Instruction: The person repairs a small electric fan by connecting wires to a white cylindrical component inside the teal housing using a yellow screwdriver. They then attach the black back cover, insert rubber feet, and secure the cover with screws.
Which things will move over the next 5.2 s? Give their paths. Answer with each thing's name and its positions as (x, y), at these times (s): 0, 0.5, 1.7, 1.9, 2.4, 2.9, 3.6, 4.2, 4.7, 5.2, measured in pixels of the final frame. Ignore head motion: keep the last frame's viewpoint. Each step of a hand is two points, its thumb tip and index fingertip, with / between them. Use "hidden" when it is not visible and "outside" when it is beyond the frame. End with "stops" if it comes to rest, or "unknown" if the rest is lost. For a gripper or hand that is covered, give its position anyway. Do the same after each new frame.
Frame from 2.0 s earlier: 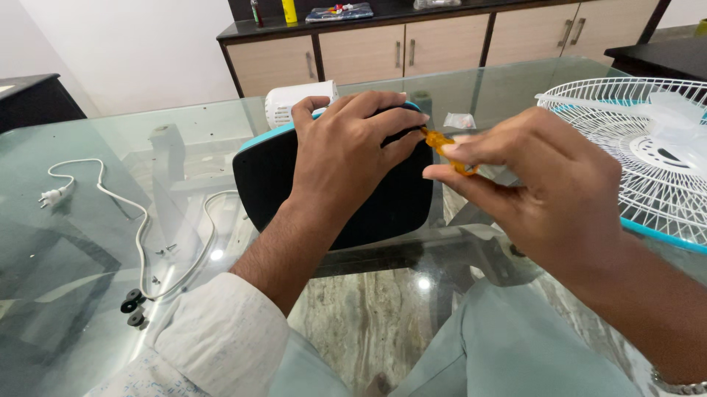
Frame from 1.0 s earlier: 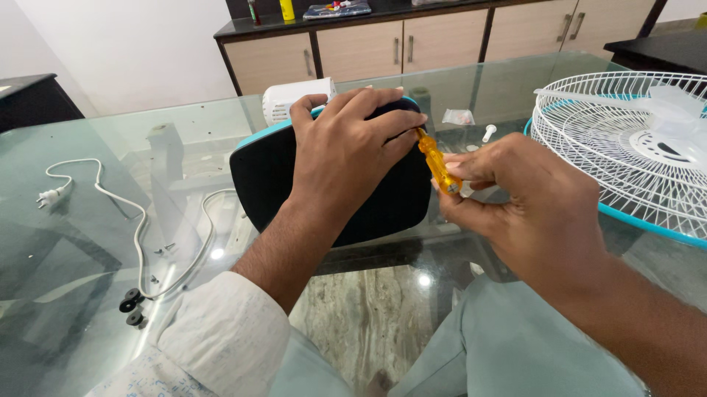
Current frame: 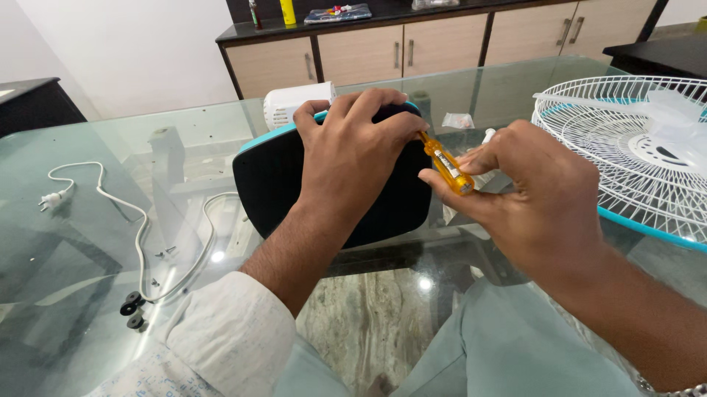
yellow screwdriver: (442, 159) (427, 151) (434, 151) (428, 140) (456, 157) (452, 161) (449, 141) (435, 149) (453, 144) (490, 135)
left hand: (409, 138)/(412, 129) (400, 136)/(413, 127) (414, 137)/(416, 131) (406, 135)/(414, 134) (418, 143)/(420, 132) (403, 141)/(416, 131) (398, 130)/(385, 94) (399, 134)/(391, 98) (406, 131)/(396, 97) (385, 135)/(365, 86)
right hand: (439, 186)/(477, 169) (445, 212)/(427, 183) (440, 187)/(426, 162) (460, 184)/(432, 176) (457, 175)/(484, 172) (450, 196)/(459, 176) (460, 157)/(453, 137) (443, 156)/(420, 155) (468, 147)/(445, 135) (505, 127)/(472, 131)

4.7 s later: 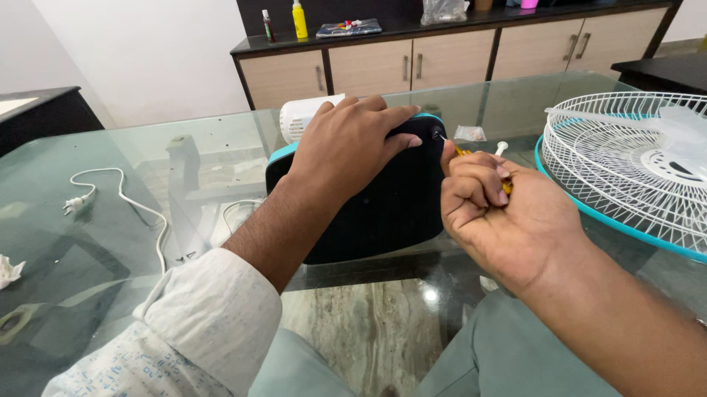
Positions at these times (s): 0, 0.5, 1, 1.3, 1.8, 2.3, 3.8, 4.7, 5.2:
yellow screwdriver: (466, 156) (502, 148) (503, 191) (501, 195) (499, 202) (496, 210) stops
teal fan body with black base cover: (359, 190) (357, 189) (359, 176) (369, 178) (410, 176) (414, 177) (388, 183) stops
black rubber foot: (152, 308) (152, 308) (152, 308) (152, 308) (152, 308) (152, 308) (112, 311) (49, 291) (134, 236)
left hand: (420, 143)/(410, 111) (399, 146)/(381, 100) (276, 199)/(250, 163) (278, 202)/(267, 169) (323, 198)/(313, 155) (317, 194)/(309, 156) (145, 311)/(142, 297) (86, 287)/(83, 278) (154, 197)/(151, 178)
right hand: (479, 159)/(457, 147) (515, 140)/(483, 144) (504, 206)/(516, 192) (494, 200)/(517, 181) (453, 163)/(471, 138) (453, 171)/(477, 146) (162, 268)/(159, 256) (157, 271)/(158, 265) (228, 203)/(225, 191)

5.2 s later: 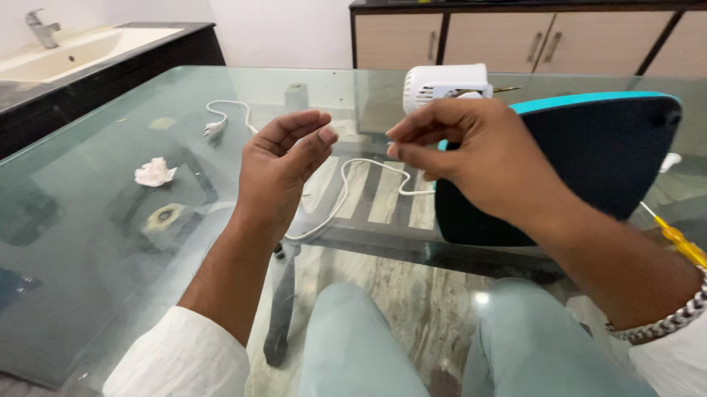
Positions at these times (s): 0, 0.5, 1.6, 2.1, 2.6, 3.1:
black rubber foot: (323, 168) (592, 88) (683, 89) (678, 105) (582, 154) (514, 200)
small metal screw: (390, 143) (573, 90) (565, 97) hidden hidden hidden
left hand: (325, 134)/(321, 114) (510, 110)/(507, 79) (547, 110)/(548, 71) (545, 123)/(551, 92) (512, 172)/(507, 142) (474, 202)/(473, 192)
right hand: (400, 156)/(397, 142) (600, 91)/(595, 67) (600, 101)/(579, 94) (570, 116)/(570, 102) (529, 164)/(520, 147) (681, 130)/(680, 149)

